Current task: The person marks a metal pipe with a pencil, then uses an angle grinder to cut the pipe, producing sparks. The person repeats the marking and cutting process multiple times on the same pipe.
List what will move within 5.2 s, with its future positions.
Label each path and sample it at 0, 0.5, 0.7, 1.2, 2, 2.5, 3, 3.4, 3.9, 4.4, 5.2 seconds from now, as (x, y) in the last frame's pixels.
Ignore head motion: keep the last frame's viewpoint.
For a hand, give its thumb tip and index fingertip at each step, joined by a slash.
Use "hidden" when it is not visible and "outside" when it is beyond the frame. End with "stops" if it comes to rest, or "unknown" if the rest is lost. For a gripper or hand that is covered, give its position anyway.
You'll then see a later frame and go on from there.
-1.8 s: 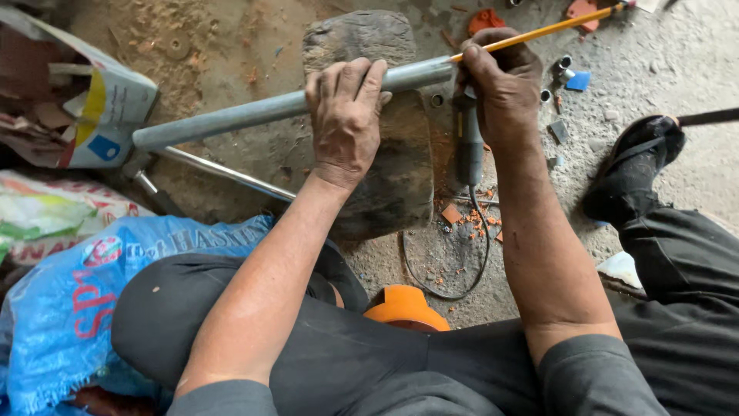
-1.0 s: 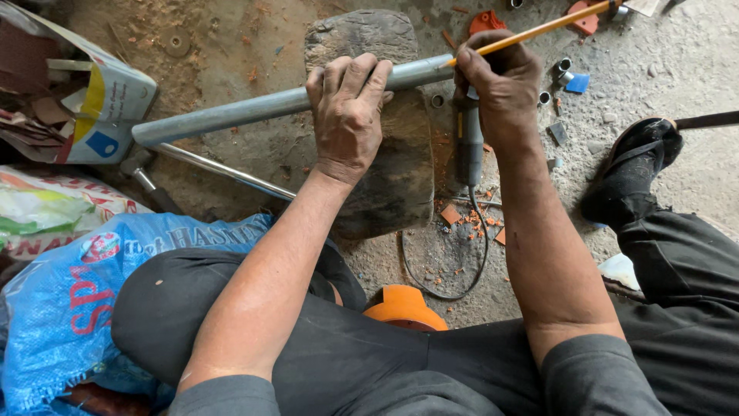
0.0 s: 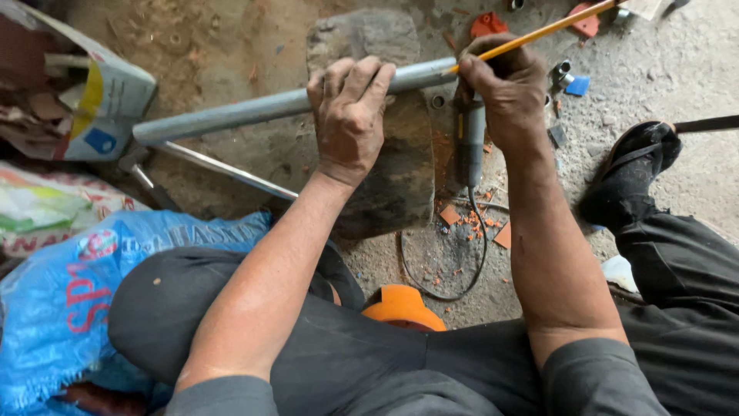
yellow pencil: (536, 34) (542, 35) (541, 40) (544, 34) (537, 15) (546, 34) (541, 23) (544, 27) (544, 29) (536, 34) (531, 28)

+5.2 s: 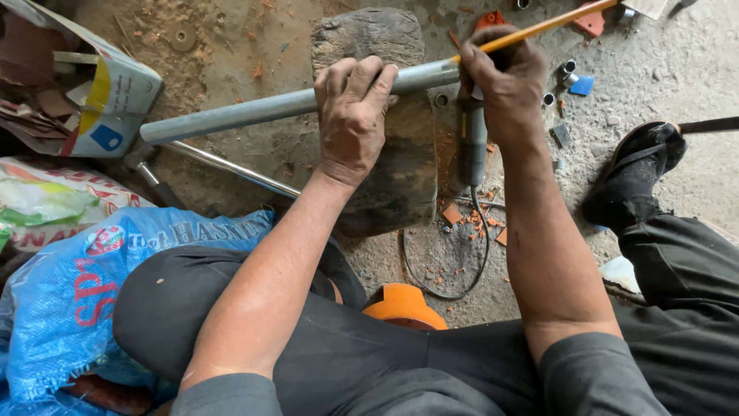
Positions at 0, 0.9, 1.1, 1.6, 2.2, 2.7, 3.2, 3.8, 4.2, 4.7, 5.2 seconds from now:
yellow pencil: (536, 29) (536, 27) (542, 30) (533, 24) (550, 40) (545, 39) (492, 83) (434, 141) (442, 146) stops
corded angle grinder: (471, 126) (471, 126) (471, 126) (471, 126) (471, 126) (471, 126) (471, 126) (471, 126) (471, 126) (513, 133) hidden
right hand: (465, 50)/(468, 47) (466, 50)/(470, 44) (465, 51)/(470, 45) (465, 47)/(468, 41) (485, 56)/(487, 49) (464, 60)/(469, 53) (453, 118)/(457, 110) (429, 175)/(434, 172) (477, 133)/(497, 129) (469, 141)/(465, 141) (542, 111)/(557, 89)

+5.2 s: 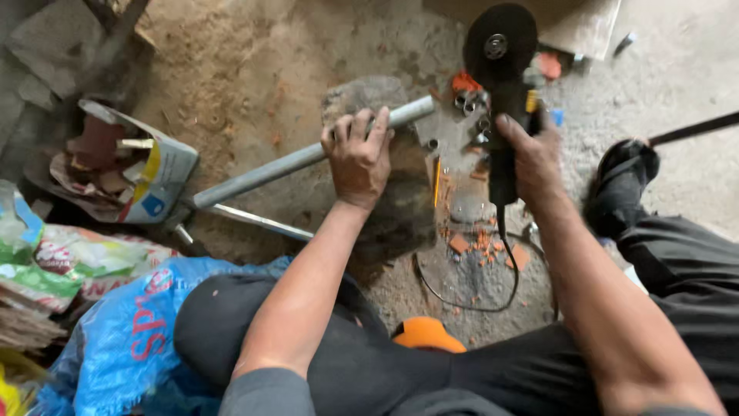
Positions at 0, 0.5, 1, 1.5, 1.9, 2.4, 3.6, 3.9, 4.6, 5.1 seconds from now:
corded angle grinder: (506, 110) (499, 185) (473, 153) (449, 155) (447, 154) (446, 152) (445, 149) (439, 146) (452, 154) (449, 155)
right hand: (505, 128)/(515, 110) (547, 156)/(501, 158) (530, 149)/(492, 156) (501, 150)/(478, 154) (500, 149)/(477, 153) (497, 154)/(478, 156) (493, 152)/(480, 142) (495, 149)/(482, 143) (500, 153)/(480, 155) (491, 159)/(478, 154)

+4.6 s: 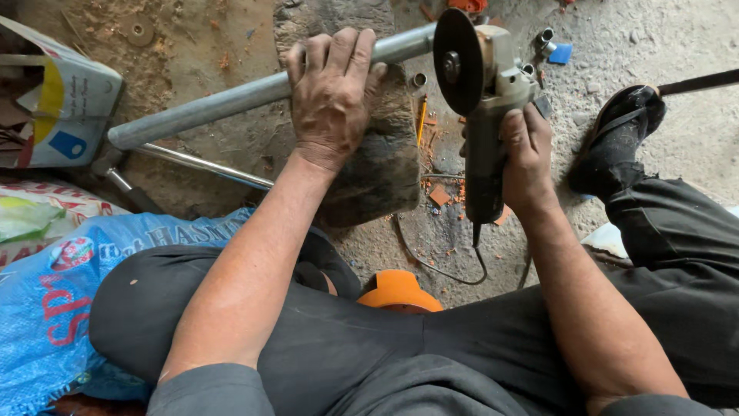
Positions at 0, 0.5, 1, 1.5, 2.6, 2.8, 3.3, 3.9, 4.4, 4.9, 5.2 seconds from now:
left hand: (384, 65)/(369, 31) (381, 63)/(370, 32) (375, 68)/(373, 34) (363, 61)/(371, 33) (386, 62)/(372, 28) (382, 61)/(371, 30) (383, 65)/(372, 33) (380, 67)/(371, 33) (363, 62)/(369, 34) (375, 56)/(362, 18) (378, 67)/(367, 31)
right hand: (517, 111)/(486, 109) (505, 116)/(483, 107) (509, 109)/(490, 91) (507, 114)/(492, 100) (526, 108)/(496, 106) (513, 112)/(485, 106) (506, 112)/(487, 102) (503, 111)/(485, 96) (501, 98)/(484, 92) (519, 106)/(488, 103) (511, 107)/(484, 106)

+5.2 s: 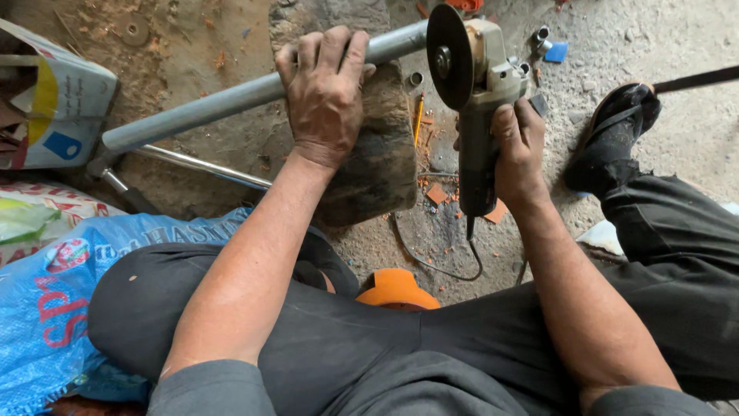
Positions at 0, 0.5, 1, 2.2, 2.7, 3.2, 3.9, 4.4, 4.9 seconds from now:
grey metal pipe: (269, 88) (266, 85) (267, 85) (282, 99) (277, 94) stops
left hand: (373, 68)/(362, 33) (369, 65)/(363, 30) (368, 66)/(364, 30) (371, 77)/(371, 45) (375, 70)/(362, 40) stops
right hand: (506, 107)/(479, 107) (501, 114)/(479, 106) (501, 104)/(484, 96) (507, 113)/(480, 113) (510, 111)/(483, 109) (498, 118)/(476, 111) (499, 110)/(483, 100) (495, 100)/(480, 91) (515, 108)/(484, 106)

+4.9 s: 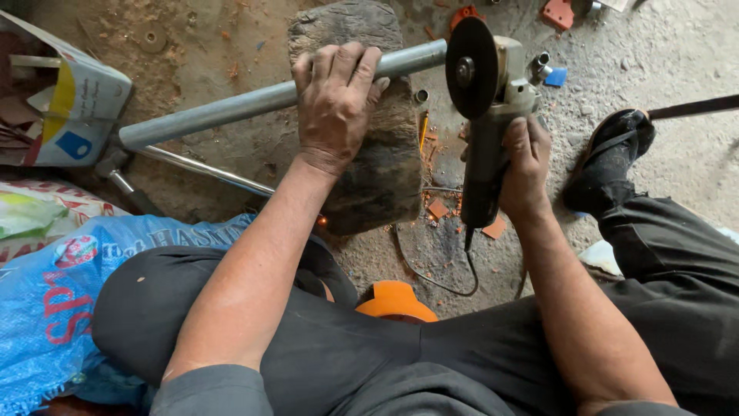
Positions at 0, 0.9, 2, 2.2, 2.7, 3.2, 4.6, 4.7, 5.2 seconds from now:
corded angle grinder: (488, 121) (479, 127) (480, 125) (481, 126) (483, 123) (478, 126) (477, 134) (486, 130) (492, 150)
right hand: (520, 118)/(488, 116) (503, 126)/(481, 116) (502, 122)/(488, 108) (502, 119)/(486, 115) (510, 123)/(485, 118) (501, 126)/(483, 120) (496, 117)/(477, 119) (503, 116)/(487, 116) (481, 141)/(482, 140)

